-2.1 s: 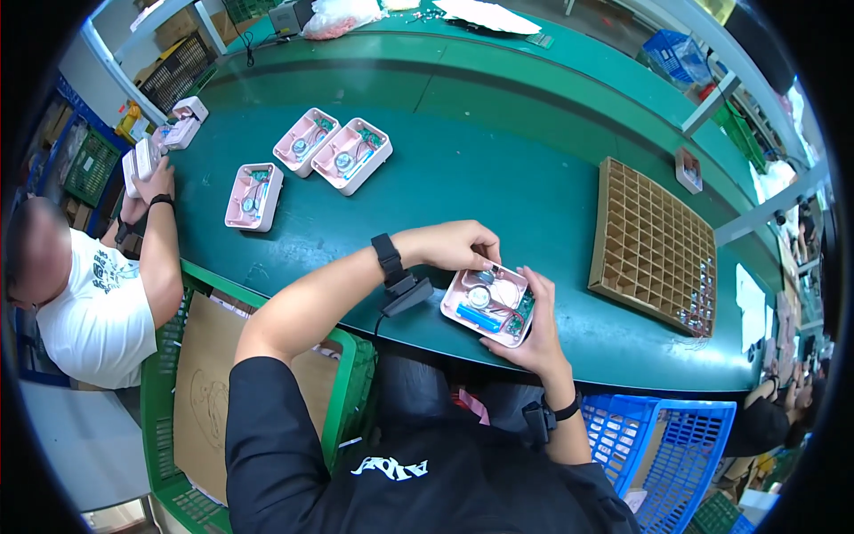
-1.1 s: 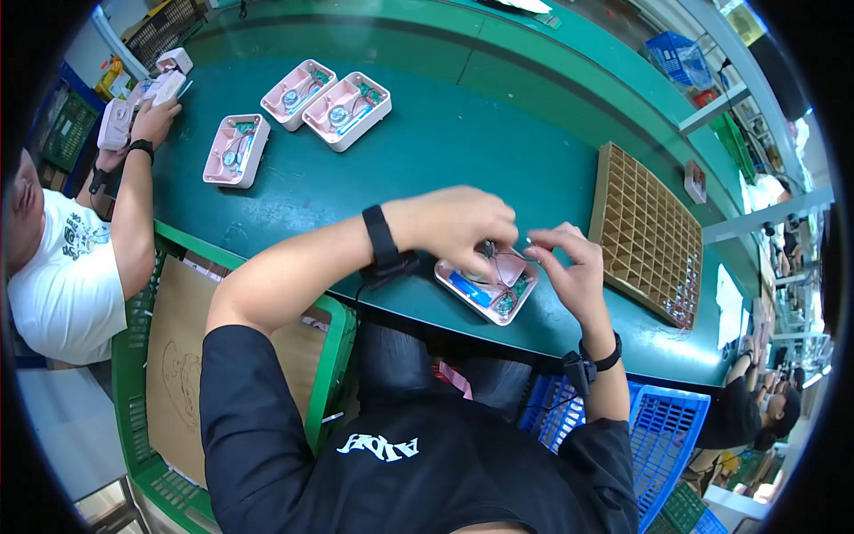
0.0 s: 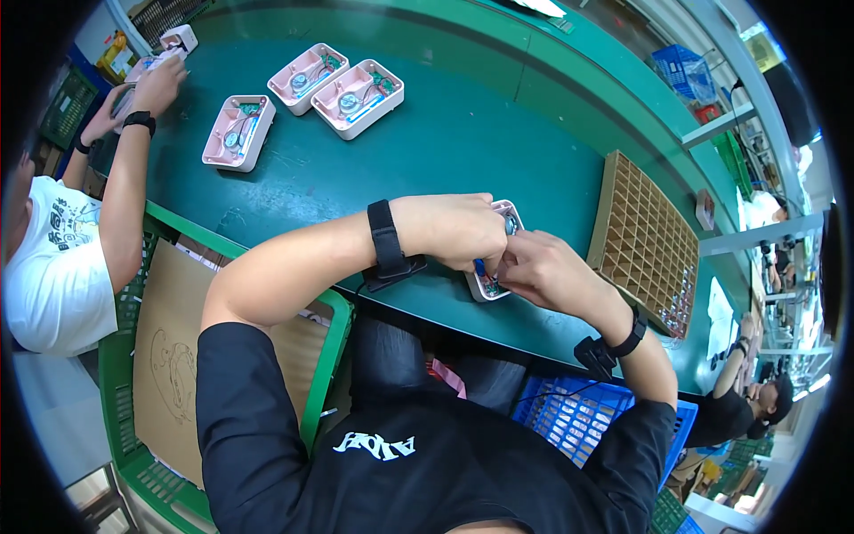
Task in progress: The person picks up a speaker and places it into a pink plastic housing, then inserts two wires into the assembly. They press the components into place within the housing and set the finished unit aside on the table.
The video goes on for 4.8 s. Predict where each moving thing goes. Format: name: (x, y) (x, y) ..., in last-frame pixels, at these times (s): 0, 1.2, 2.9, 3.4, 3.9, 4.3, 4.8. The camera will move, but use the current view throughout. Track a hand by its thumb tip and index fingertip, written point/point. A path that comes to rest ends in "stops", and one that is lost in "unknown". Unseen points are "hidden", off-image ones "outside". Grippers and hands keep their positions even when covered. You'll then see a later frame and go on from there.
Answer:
pink plastic housing: (495, 251) (495, 260) (702, 186) stops
pink plastic housing: (358, 97) (358, 97) (442, 242) (446, 242) (485, 267) stops
small round speaker with wires: hidden hidden hidden hidden (616, 228) (514, 243) (524, 227)
left hand: (471, 269)/(480, 276) (450, 157)/(445, 153) (424, 195)/(403, 200) (435, 200)/(417, 202) (475, 235)/(482, 221) (498, 270)/(518, 239) (513, 236)/(514, 214)
right hand: (511, 286)/(511, 279) (499, 289)/(491, 276) (679, 299)/(682, 292) (697, 290)/(697, 286) (674, 228)/(673, 224) (591, 208)/(599, 186) (518, 238)/(534, 216)

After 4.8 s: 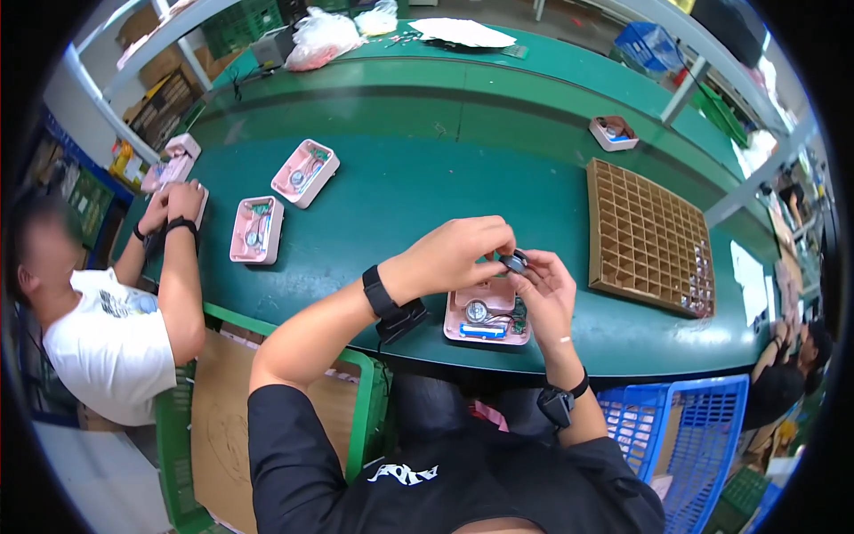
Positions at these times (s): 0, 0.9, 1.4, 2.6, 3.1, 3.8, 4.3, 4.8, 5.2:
pink plastic housing: (488, 311) (494, 312) (502, 313) (487, 314) (489, 323) (478, 259) (466, 259) (456, 266) (466, 269)
small round speaker with wires: (514, 263) (476, 284) (472, 289) (477, 291) (484, 270) (494, 237) (492, 237) (491, 236) (484, 236)
left hand: (504, 274)/(499, 254) (467, 291)/(468, 279) (464, 298)/(462, 287) (477, 283)/(481, 278) (493, 330)/(502, 312) (476, 280)/(481, 279) (468, 283)/(476, 284) (470, 289)/(476, 288) (458, 285)/(468, 285)
right hand: (512, 274)/(523, 250) (487, 351)/(517, 276) (481, 353)/(519, 276) (515, 317)/(514, 306) (528, 284)/(529, 277) (517, 284)/(510, 277) (506, 284)/(502, 276) (505, 286)/(497, 285) (496, 278)/(495, 274)

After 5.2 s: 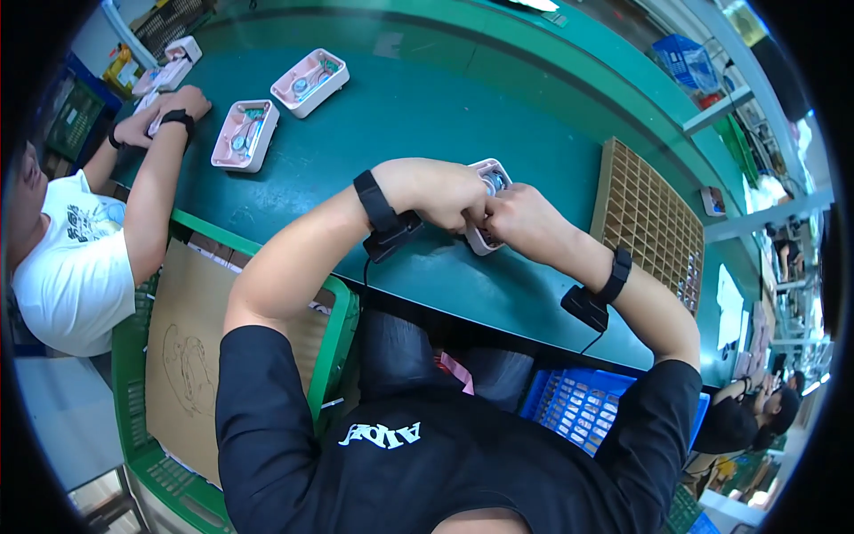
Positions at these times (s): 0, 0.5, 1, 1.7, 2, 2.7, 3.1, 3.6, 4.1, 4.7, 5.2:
pink plastic housing: (487, 207) (557, 159) (673, 146) stops
pink plastic housing: (310, 83) (315, 81) (385, 124) (484, 228) (501, 252) (505, 253) (505, 253) (505, 253) (508, 252) stops
small round speaker with wires: hidden hidden hidden hidden (684, 245) (526, 229) (527, 212) (525, 209) (488, 221) (502, 231) (500, 230)
left hand: (457, 227)/(467, 230) (327, 98)/(318, 72) (382, 133)/(383, 123) (463, 212)/(465, 200) (483, 226)/(487, 211) (517, 244)/(524, 217) (514, 228)/(515, 204) (513, 217)/(519, 201) (484, 226)/(483, 210) (493, 236)/(493, 223) (489, 237)/(490, 225)
right hand: (497, 230)/(497, 225) (478, 200)/(473, 180) (652, 215)/(659, 222) (692, 267)/(690, 272) (704, 245)/(700, 248) (581, 220)/(568, 236) (520, 234)/(536, 199) (521, 225)/(531, 199) (508, 290)/(530, 211) (496, 294)/(551, 226) (496, 293)/(548, 226)

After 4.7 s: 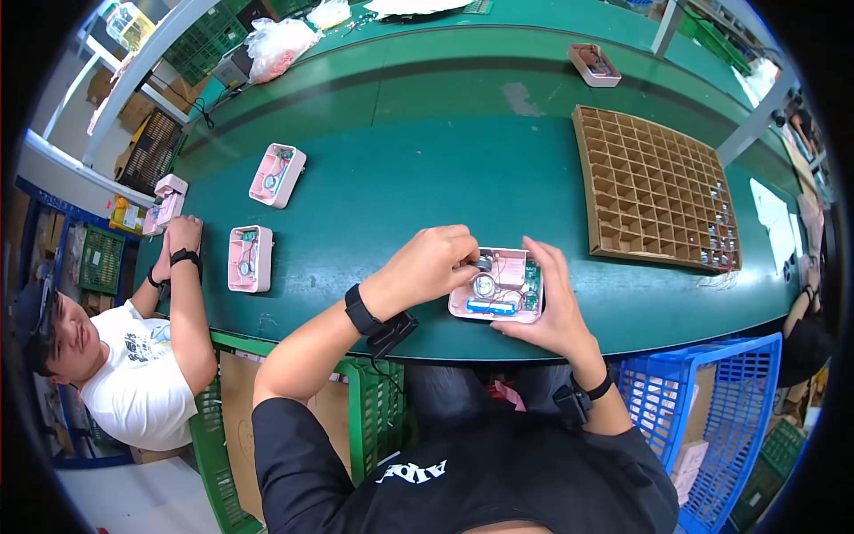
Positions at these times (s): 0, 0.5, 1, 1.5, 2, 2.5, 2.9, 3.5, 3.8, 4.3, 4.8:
pink plastic housing: (496, 284) (496, 284) (493, 288) (488, 293) (472, 297) (497, 293) (496, 287) (485, 267) (480, 262) (479, 259) (485, 265)
small round speaker with wires: (482, 263) (482, 261) (485, 264) (486, 266) (467, 263) (474, 252) (480, 244) (488, 233) (489, 234) hidden hidden
left hand: (475, 272)/(469, 259) (475, 272)/(471, 261) (472, 255)/(472, 247) (489, 258)/(487, 253) (480, 233)/(464, 232) (496, 324)/(511, 294) (482, 314)/(511, 302) (473, 283)/(500, 284) (462, 271)/(488, 274) (465, 266)/(486, 270) (468, 265)/(475, 268)
right hand: (501, 324)/(528, 238) (501, 323)/(525, 240) (501, 328)/(519, 244) (496, 332)/(512, 245) (482, 314)/(464, 300) (516, 267)/(510, 254) (515, 269)/(509, 260) (513, 272)/(504, 263) (514, 281)/(505, 273) (506, 285)/(503, 278) (506, 277)/(503, 279)

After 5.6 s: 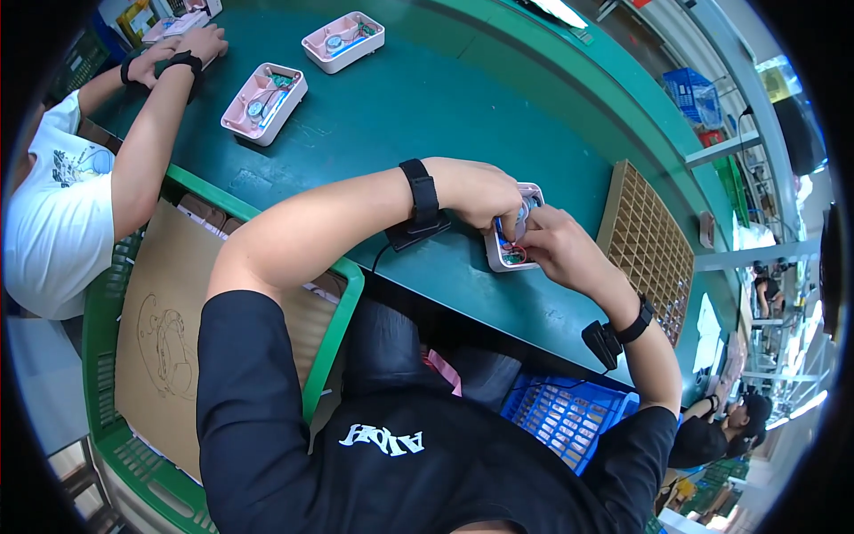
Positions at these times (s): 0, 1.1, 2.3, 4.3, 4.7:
pink plastic housing: (515, 227) (481, 224) (714, 165) stops
pink plastic housing: (343, 41) (343, 41) (345, 40) (490, 147) (488, 146)
left hand: (486, 228)/(506, 242) (492, 232)/(511, 243) (381, 63)/(374, 48) (496, 176)/(502, 169) (497, 178)/(500, 170)
right hand: (528, 256)/(524, 250) (529, 257)/(524, 253) (513, 177)/(511, 161) (479, 212)/(486, 204) (479, 210)/(485, 202)

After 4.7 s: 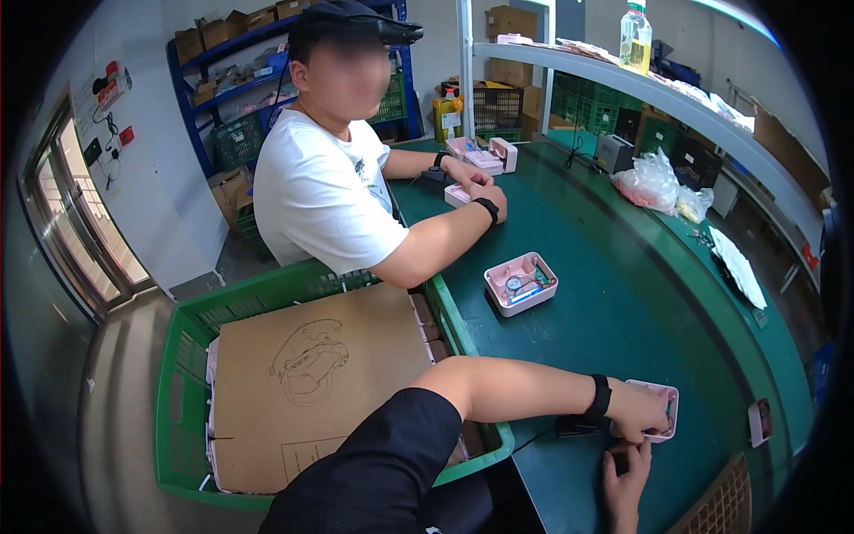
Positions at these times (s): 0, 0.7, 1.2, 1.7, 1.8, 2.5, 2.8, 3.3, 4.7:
pink plastic housing: (647, 410) (646, 406) (651, 408) (647, 411) (646, 411) (650, 415) (657, 419) (641, 443) (628, 501)
left hand: (638, 439)/(643, 434) (639, 432)/(646, 431) (636, 437)/(640, 437) (635, 437)/(640, 438) (635, 436)/(640, 438) (634, 444)/(633, 438) (630, 436)/(634, 435) (644, 430)/(650, 418) (642, 487)/(668, 459)
right hand: (609, 459)/(617, 455) (612, 456)/(619, 452) (610, 459)/(618, 453) (609, 459)/(618, 452) (610, 458)/(619, 452) (605, 462)/(614, 454) (631, 479)/(637, 476) unknown

